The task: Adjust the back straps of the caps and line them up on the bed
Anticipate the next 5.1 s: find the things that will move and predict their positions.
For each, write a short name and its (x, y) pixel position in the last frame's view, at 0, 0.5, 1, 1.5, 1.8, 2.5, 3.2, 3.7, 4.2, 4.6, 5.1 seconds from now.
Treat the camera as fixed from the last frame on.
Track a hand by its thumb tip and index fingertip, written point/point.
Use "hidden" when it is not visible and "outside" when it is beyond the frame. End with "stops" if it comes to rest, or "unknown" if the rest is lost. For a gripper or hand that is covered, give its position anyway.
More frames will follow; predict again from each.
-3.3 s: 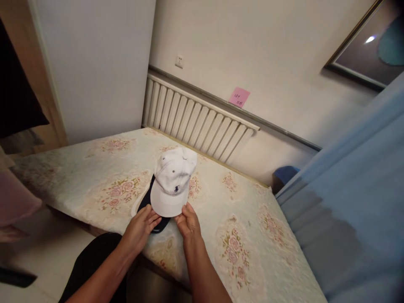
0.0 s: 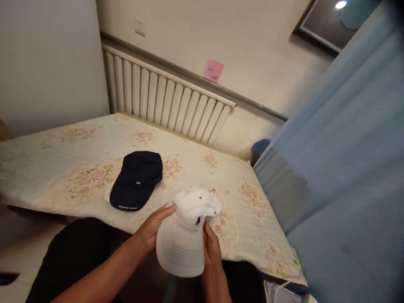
white baseball cap: (187, 226) (188, 214) (201, 217) (201, 211) (198, 209) (199, 216) (197, 214) (192, 218) (196, 215) (199, 213) (195, 214)
left hand: (179, 208)/(187, 203) (183, 207)/(189, 203) (191, 207)/(202, 202) (196, 208)/(202, 203) (186, 202)/(189, 195) (188, 210)/(193, 202) (179, 208)/(181, 203) (188, 216)/(188, 211) (186, 216)/(188, 208) (180, 211)/(183, 206) (191, 220)/(196, 216)
right hand: (204, 219)/(195, 213) (186, 232)/(187, 222) (194, 233)/(202, 221) (200, 222)/(203, 214) (202, 224)/(206, 215) (209, 217)/(210, 205) (210, 215)/(212, 203) (201, 218)/(197, 209) (210, 214)/(209, 205) (215, 215)/(215, 204) (208, 217)/(205, 208)

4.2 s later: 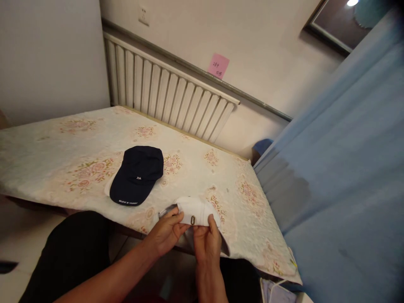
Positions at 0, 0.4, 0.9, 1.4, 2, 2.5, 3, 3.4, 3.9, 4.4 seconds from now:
white baseball cap: (196, 212) (200, 210) (196, 212) (199, 210) (201, 209) (198, 202) (199, 208) (198, 218) (192, 232) (194, 232)
left hand: (187, 213)/(189, 205) (181, 208)/(184, 203) (192, 217)/(197, 213) (186, 211)/(190, 207) (195, 211)/(200, 207) (182, 202)/(187, 195) (180, 205)/(186, 201) (178, 206)/(186, 206) (179, 211)/(188, 209) (182, 204)/(194, 207)
right hand: (211, 212)/(209, 203) (215, 213)/(216, 203) (209, 215)/(206, 206) (220, 213)/(220, 203) (208, 218)/(213, 209) (231, 231)/(221, 207) (244, 225)/(220, 208) (239, 226)/(212, 209) (228, 229)/(196, 220) (219, 224)/(200, 216)

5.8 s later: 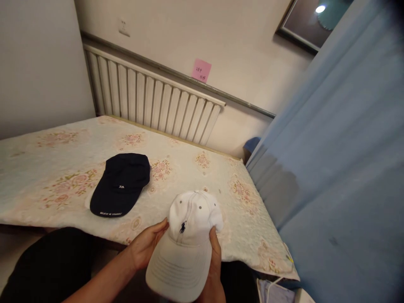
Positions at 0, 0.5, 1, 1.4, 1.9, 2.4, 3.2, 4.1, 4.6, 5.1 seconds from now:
white baseball cap: (187, 237) (194, 222) (195, 220) (194, 217) (192, 215) (183, 215) (182, 218) (190, 210) (191, 207) (187, 205)
left hand: (172, 221)/(185, 226) (162, 216)/(174, 214) (171, 228)/(180, 210) (167, 227)/(173, 209) (163, 217)/(171, 203) (176, 222)/(183, 207) (172, 214)/(177, 202) (184, 204)/(187, 191) (189, 205)/(190, 188) (182, 206)/(184, 190)
right hand: (212, 223)/(190, 216) (214, 222)/(204, 211) (206, 222)/(212, 211) (215, 219)/(219, 209) (214, 219)/(219, 207) (204, 222)/(211, 210) (200, 223)/(209, 211) (208, 213)/(208, 202) (218, 215)/(214, 209) (215, 209)/(209, 203)

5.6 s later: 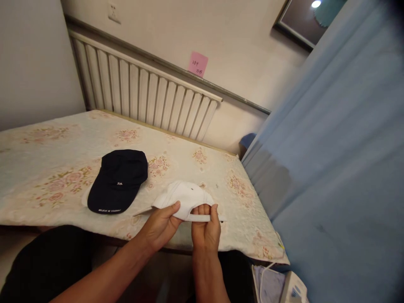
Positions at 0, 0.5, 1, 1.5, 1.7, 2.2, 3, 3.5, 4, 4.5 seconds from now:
white baseball cap: (186, 198) (189, 194) (185, 193) (182, 193) stops
left hand: (183, 202)/(183, 186) (178, 193)/(180, 181) (176, 196)/(178, 182) (174, 198)/(174, 183) (172, 196)/(172, 183) (170, 198)/(171, 185) (174, 202)/(178, 194) (168, 203)/(176, 193) (168, 203)/(177, 196) (168, 204)/(177, 198)
right hand: (215, 201)/(208, 197) (213, 198)/(211, 193) (215, 197)/(207, 190) (212, 196)/(202, 189) (215, 197)/(204, 189) (208, 200)/(201, 194) (207, 200)/(197, 196) stops

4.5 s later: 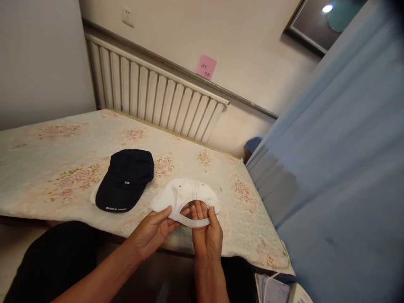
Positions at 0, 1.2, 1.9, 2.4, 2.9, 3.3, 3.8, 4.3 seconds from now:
left hand: (175, 206)/(184, 200) (182, 212)/(190, 218) (184, 212)/(189, 220) (181, 213)/(187, 219) (180, 216)/(185, 225) (186, 232)/(185, 239) (193, 222)/(200, 216) (189, 225)/(193, 221)
right hand: (212, 206)/(204, 201) (216, 207)/(205, 202) (212, 206)/(202, 202) (209, 207)/(200, 203) (210, 206)/(201, 204) (209, 206)/(201, 203) (206, 206)/(190, 202) (209, 205)/(196, 204)

